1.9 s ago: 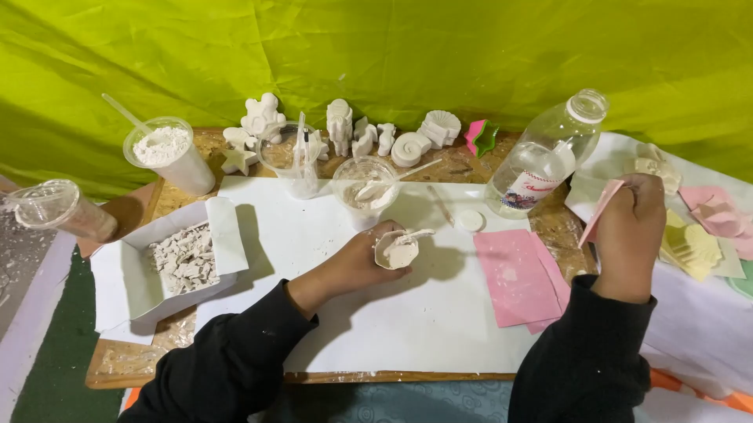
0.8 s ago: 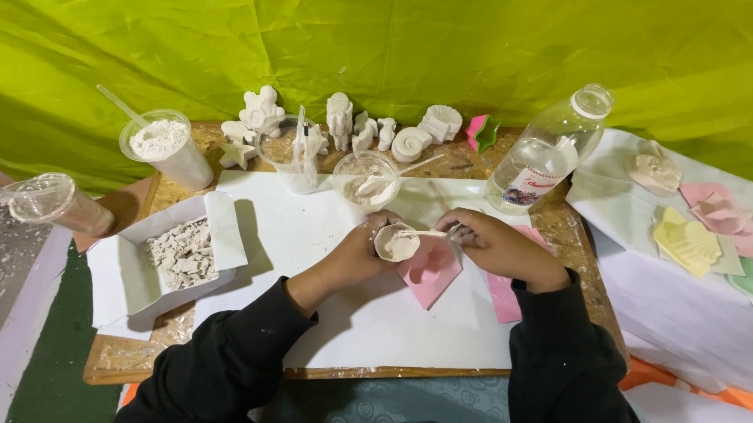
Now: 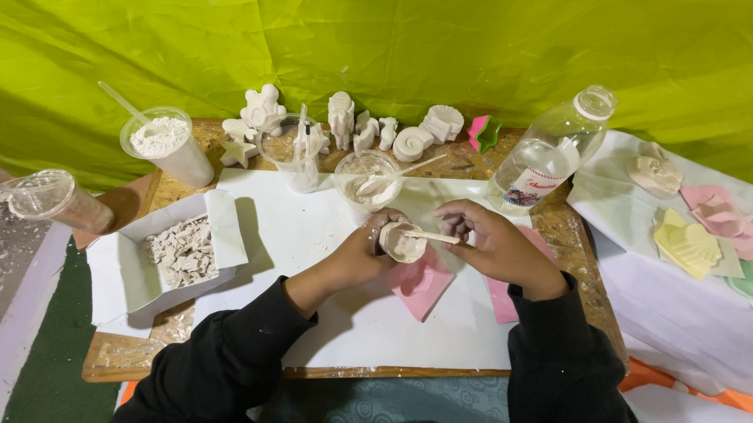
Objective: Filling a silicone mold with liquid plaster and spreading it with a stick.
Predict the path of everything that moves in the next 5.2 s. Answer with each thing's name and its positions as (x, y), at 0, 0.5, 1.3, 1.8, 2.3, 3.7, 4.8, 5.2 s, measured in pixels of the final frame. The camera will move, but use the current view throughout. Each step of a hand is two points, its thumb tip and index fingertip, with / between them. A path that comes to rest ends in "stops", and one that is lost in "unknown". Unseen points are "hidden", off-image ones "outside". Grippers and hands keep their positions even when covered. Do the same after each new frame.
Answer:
small plaster mixing cup: (402, 241) (409, 252) stops
wooden stirring stick: (432, 236) (434, 241) (439, 247) (436, 254) (439, 256) (446, 279) (451, 273) (451, 280)
left hand: (405, 256)/(407, 222) (394, 262)/(413, 237) (386, 261)/(411, 236) stops
right hand: (447, 246)/(435, 212) (446, 249)/(441, 246) (446, 250)/(439, 248) (446, 258)/(438, 254) (452, 260)/(446, 259) (455, 283)/(451, 286) (459, 274)/(461, 282) (455, 277)/(466, 287)

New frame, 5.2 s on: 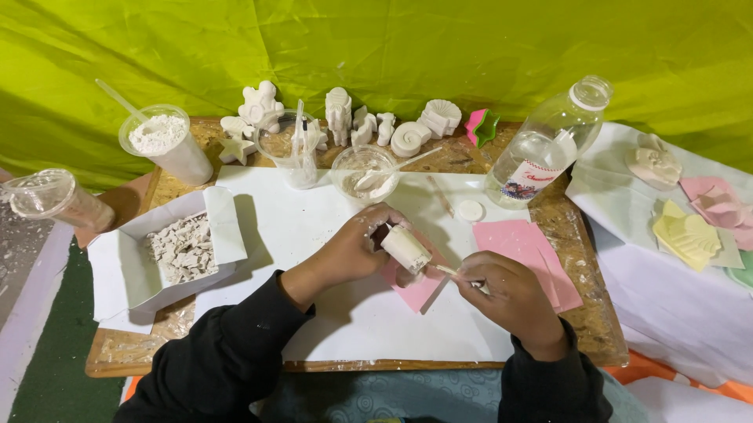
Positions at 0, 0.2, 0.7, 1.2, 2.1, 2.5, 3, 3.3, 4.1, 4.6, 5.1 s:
wooden stirring stick: (449, 271) (448, 270) (447, 273) (447, 264) (447, 270) (448, 274) (456, 272) (450, 270) (446, 269) (444, 261) (450, 252)
right hand: (453, 268)/(465, 279) (450, 272)/(459, 280) (450, 279)/(462, 286) (451, 265)/(458, 276) (450, 272)/(456, 283) (462, 280)/(465, 288) (477, 275)/(475, 277) (469, 274)/(467, 275) (465, 269)/(459, 269) (463, 262)/(451, 258) (467, 255)/(452, 253)

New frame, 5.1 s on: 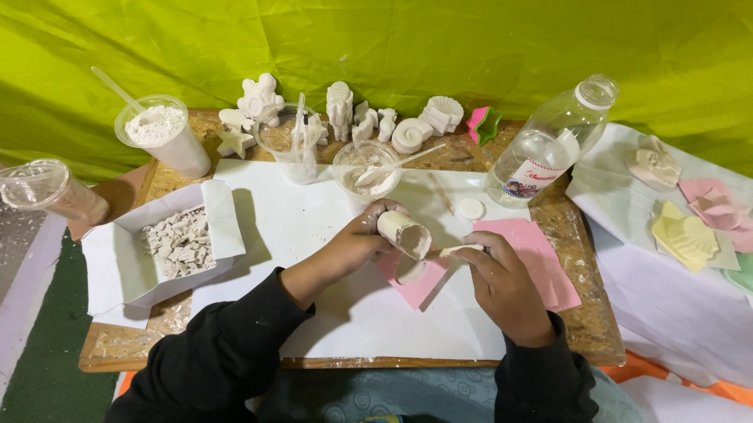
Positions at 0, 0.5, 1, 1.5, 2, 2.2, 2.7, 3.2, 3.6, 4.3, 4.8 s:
wooden stirring stick: (453, 250) (457, 250) (461, 255) (457, 255) (448, 250) (455, 245) (449, 251) (450, 257) (442, 263) (443, 267) (448, 253)
left hand: (390, 246)/(407, 212) (392, 245)/(406, 210) (393, 244)/(408, 212) (397, 250)/(408, 221) (390, 245)/(401, 217) (393, 245)/(401, 217) (391, 246)/(401, 220) (392, 248)/(400, 221) (390, 254)/(402, 227) (390, 256)/(397, 230) (388, 247)/(402, 221)
right hand: (470, 254)/(456, 251) (479, 249)/(464, 249) (506, 253)/(491, 255) (459, 259)/(451, 262) (466, 253)/(456, 248) (474, 250)/(463, 245) (468, 259)/(459, 250) (463, 260)/(454, 255) (462, 264)/(454, 262) (455, 267)/(448, 267) (455, 258)/(450, 255)

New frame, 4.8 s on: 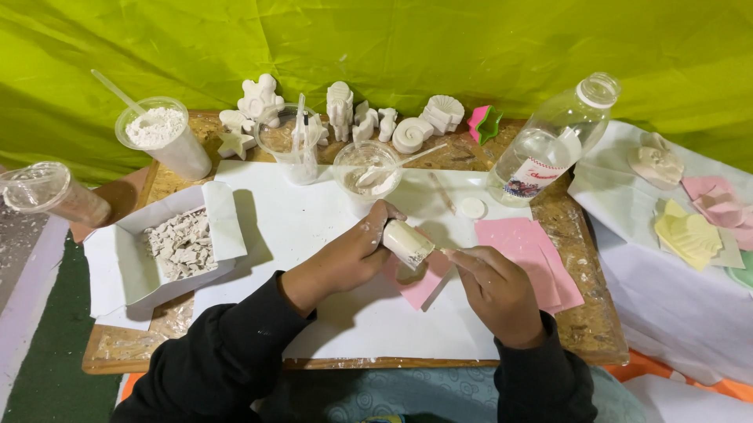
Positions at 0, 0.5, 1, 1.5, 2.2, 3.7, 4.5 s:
right hand: (455, 258)/(450, 255) (467, 258)/(457, 259) (476, 253)/(465, 255) (471, 254)/(461, 255) (469, 258)/(459, 255) (482, 252)/(477, 254) (458, 270)/(449, 270)

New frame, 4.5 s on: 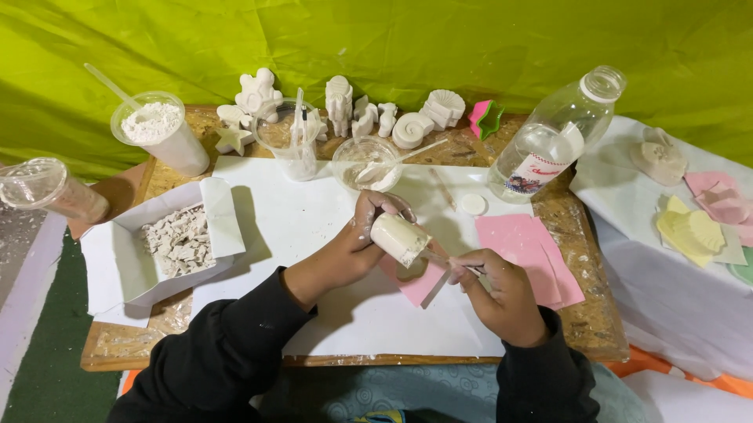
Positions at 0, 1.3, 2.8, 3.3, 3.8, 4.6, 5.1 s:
small plaster mixing cup: (400, 239) (414, 243) (416, 242) (420, 245) (417, 242) stops
left hand: (391, 236)/(395, 211) (392, 213)/(412, 213) (405, 220)/(411, 210) (406, 231)/(419, 215) (401, 227)/(416, 213) (396, 222)/(412, 211) (391, 220)/(412, 213)
right hand: (460, 267)/(451, 267) (454, 271)/(449, 271) (473, 254)/(467, 255) (462, 256)/(458, 255) (476, 251)/(470, 251) (469, 256)/(461, 253) (471, 255)/(461, 254)

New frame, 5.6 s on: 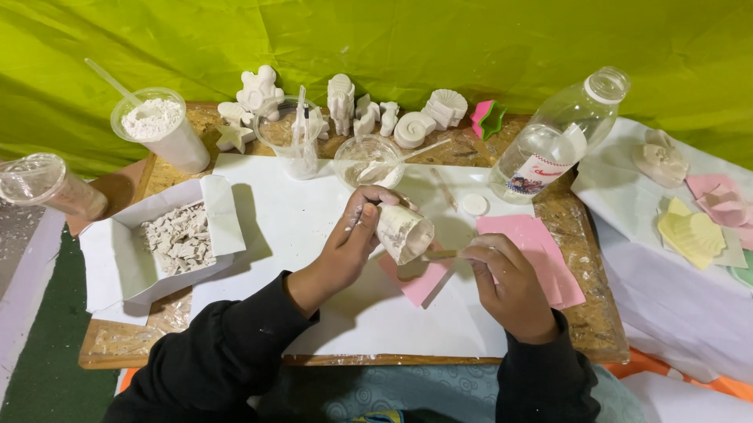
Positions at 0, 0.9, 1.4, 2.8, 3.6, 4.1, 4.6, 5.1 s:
small plaster mixing cup: (404, 234) (399, 233) (415, 244) (412, 236) (411, 235) (399, 230) (397, 238) (396, 238)
wooden stirring stick: (448, 254) (460, 255) (451, 258) (439, 263) (457, 252) (473, 239) (452, 252) (448, 259)
left hand: (366, 204)/(395, 201) (364, 198)/(388, 200) (387, 208)/(410, 213) (386, 204)/(402, 204) (381, 209)/(400, 207) (364, 202)/(382, 201) stops
right hand: (472, 254)/(463, 254) (497, 255)/(492, 255) (472, 259)/(465, 267) (437, 267)/(436, 265) (481, 258)/(470, 254) (513, 247)/(502, 244) (472, 249)/(460, 251) (467, 261)/(455, 260)

